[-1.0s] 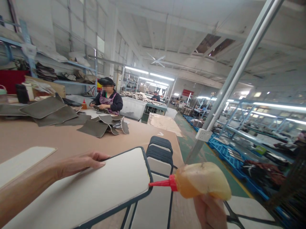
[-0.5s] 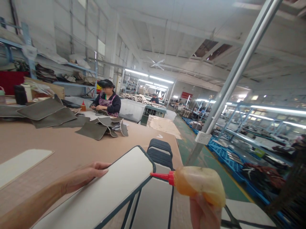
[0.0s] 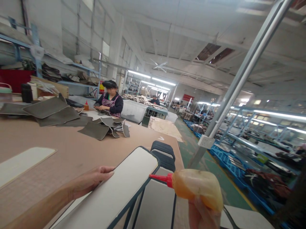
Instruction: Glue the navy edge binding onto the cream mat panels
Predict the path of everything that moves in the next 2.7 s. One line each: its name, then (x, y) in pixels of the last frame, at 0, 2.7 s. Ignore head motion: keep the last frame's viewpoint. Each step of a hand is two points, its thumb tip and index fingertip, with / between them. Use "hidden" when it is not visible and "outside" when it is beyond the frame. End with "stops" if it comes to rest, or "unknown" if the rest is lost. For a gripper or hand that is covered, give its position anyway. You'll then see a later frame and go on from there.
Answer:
glue squeeze bottle with red nozzle: (195, 187) (186, 183)
cream mat panel with navy edge: (112, 192) (117, 174)
left hand: (118, 173)/(125, 172) (126, 148)/(122, 152)
right hand: (196, 191)/(207, 179) (188, 185)/(186, 172)

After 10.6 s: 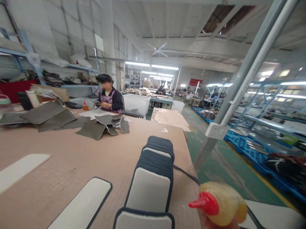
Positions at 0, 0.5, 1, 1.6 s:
glue squeeze bottle with red nozzle: hidden (239, 215) outside (170, 218)
cream mat panel with navy edge: hidden hidden outside (35, 227)

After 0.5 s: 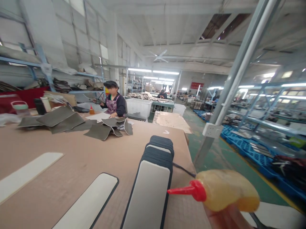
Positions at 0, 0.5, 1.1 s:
glue squeeze bottle with red nozzle: (225, 191) (216, 197) (168, 175)
cream mat panel with navy edge: hidden outside (81, 186)
right hand: (234, 195)/(231, 180) (219, 207)/(224, 177) (167, 178)/(174, 152)

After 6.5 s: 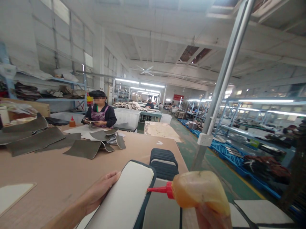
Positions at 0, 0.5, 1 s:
glue squeeze bottle with red nozzle: (198, 191) (195, 194) (192, 197)
cream mat panel with navy edge: (125, 198) (121, 207) (120, 204)

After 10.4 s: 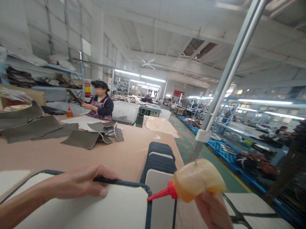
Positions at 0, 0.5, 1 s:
glue squeeze bottle with red nozzle: (197, 180) (196, 182) (197, 188)
right hand: (202, 185)/(202, 170) (198, 188)/(197, 174) (199, 193)/(196, 177)

